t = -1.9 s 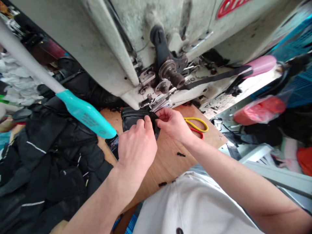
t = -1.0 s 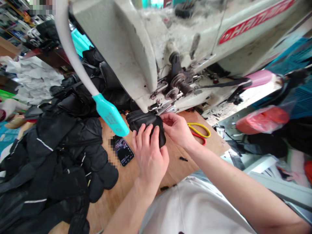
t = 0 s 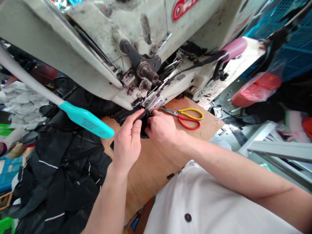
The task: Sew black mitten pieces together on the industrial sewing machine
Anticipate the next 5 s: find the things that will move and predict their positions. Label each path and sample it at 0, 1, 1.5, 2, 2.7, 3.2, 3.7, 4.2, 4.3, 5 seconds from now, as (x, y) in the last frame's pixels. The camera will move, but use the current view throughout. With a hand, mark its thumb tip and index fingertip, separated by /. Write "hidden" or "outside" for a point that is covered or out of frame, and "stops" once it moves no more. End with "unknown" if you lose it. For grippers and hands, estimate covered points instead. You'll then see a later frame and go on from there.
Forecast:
black fabric mitten piece: (139, 120) (133, 117) (131, 114) (132, 114) (137, 120) (139, 121) (134, 117) (139, 123) (142, 123) (147, 132)
left hand: (140, 122)/(144, 111) (150, 128)/(155, 120) (145, 121)/(149, 115) (140, 117)/(144, 109) (141, 118)/(145, 114) (141, 119)/(146, 113) (142, 115)/(144, 115) (138, 120)/(142, 110) (138, 121)/(142, 110) (142, 116)/(144, 111)
right hand: (147, 126)/(151, 128) (154, 121)/(151, 120) (151, 119)/(150, 118) (148, 116)/(150, 115) (151, 120)/(150, 116) (153, 120)/(149, 117) (149, 117)/(148, 116) (148, 120)/(149, 115) (150, 122)/(150, 116) (153, 120)/(150, 117)

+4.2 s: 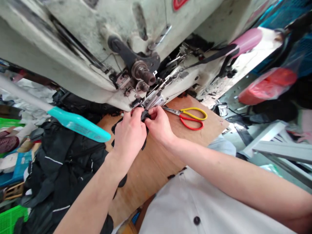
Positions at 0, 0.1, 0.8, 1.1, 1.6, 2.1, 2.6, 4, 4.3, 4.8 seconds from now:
black fabric mitten piece: (139, 124) (142, 124) (146, 133) (147, 131) (150, 130) (152, 130) (149, 122) (137, 122) (136, 122) (130, 117)
left hand: (138, 121)/(142, 110) (138, 122)/(142, 110) (142, 118)/(144, 112) (142, 117)/(144, 113) (144, 116)/(145, 115) (147, 116)/(146, 114) (148, 117)/(149, 112) (131, 130)/(126, 127) (130, 130)/(126, 127) (124, 124)/(120, 121)
right hand: (148, 121)/(150, 116) (150, 123)/(150, 116) (153, 121)/(150, 117) (153, 121)/(149, 117) (150, 118)/(148, 116) (151, 118)/(152, 118) (150, 118)/(149, 116) (142, 118)/(150, 116) (145, 121)/(150, 119) (144, 112)/(149, 116)

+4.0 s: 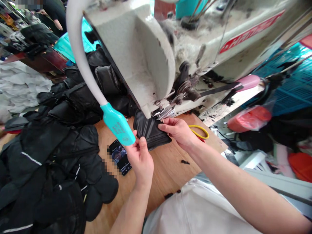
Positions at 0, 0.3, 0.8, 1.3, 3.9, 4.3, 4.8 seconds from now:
black fabric mitten piece: (150, 130) (148, 130) (144, 123) (134, 116) hidden hidden hidden
black fabric mitten piece with strap: hidden hidden hidden hidden (41, 146) (105, 160) (132, 188)
scissors with red and yellow handles: (197, 133) (197, 133) (197, 133) (188, 132) (194, 132) stops
left hand: (144, 137)/(136, 133) (143, 136)/(136, 133) (139, 130)/(131, 126) (125, 117)/(118, 115) (49, 144)/(39, 140) (125, 177)/(121, 165) (102, 195)/(131, 171)
right hand: (157, 127)/(162, 126) (159, 130)/(162, 129) (158, 122)/(160, 126) (190, 135)/(186, 131) (169, 150)/(170, 142) (102, 161)/(108, 165) (153, 177)/(146, 169)

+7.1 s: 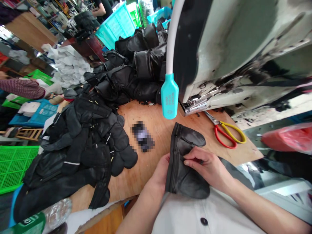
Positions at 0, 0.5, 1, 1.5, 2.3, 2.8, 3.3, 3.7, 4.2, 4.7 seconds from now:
black fabric mitten piece with strap: (188, 164) (187, 165) (195, 172) (186, 149) (196, 131) (202, 133) (195, 125) (193, 121) (189, 118) (191, 122)
left hand: (180, 153)/(186, 155) (176, 160)/(181, 159) (181, 153)/(183, 152) (182, 129)/(181, 130) (185, 105)/(180, 100) (185, 114)/(184, 102) (182, 118)/(191, 116) (184, 116)/(190, 114) (187, 112)/(188, 111) (181, 116)/(186, 111)
right hand: (184, 161)/(184, 163) (188, 153)/(189, 157) (187, 154)/(185, 152) (189, 138)/(189, 142) (191, 108)/(190, 116) (192, 116)/(191, 118) (196, 124)/(196, 125) (194, 120)/(192, 120) (190, 117)/(189, 116) (191, 116)/(189, 117)

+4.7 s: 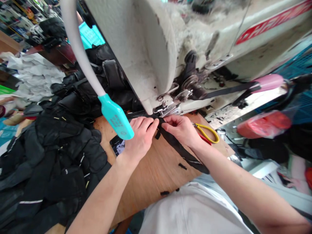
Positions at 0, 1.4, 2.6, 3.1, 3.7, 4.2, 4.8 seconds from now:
left hand: (153, 127)/(158, 120) (154, 137)/(161, 126) (157, 136)/(166, 131) (159, 135)/(166, 130) (159, 134)/(167, 130) (161, 135)/(167, 130) (156, 124)/(162, 121)
right hand: (163, 125)/(162, 127) (162, 131)/(164, 133) (166, 138)/(165, 135) (167, 136)/(165, 136) (168, 135)/(165, 136) (168, 136)/(166, 136) (161, 128)/(162, 128)

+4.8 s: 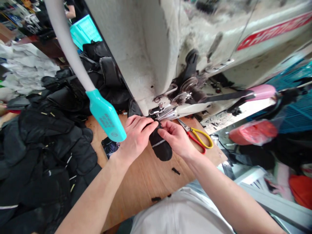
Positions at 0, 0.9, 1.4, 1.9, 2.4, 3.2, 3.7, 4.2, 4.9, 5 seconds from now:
black fabric mitten piece with strap: (157, 136) (154, 133) (153, 132) (151, 132) (140, 127) (142, 126) (144, 125) (145, 125) (147, 129) (148, 130)
left hand: (152, 127)/(158, 123) (147, 121)/(153, 119) (147, 120)/(152, 118) (134, 126)/(144, 119) (156, 137)/(157, 129) (159, 136)/(162, 130) (154, 142)/(154, 125) (155, 133)/(159, 124) stops
right hand: (156, 130)/(158, 130) (155, 124)/(156, 127) (154, 125)/(159, 128) (154, 124)/(157, 128) (153, 132)/(156, 132) (159, 136)/(160, 137) (157, 131)/(158, 130) (160, 129)/(159, 130) (158, 133)/(159, 134) (159, 130)/(158, 131)

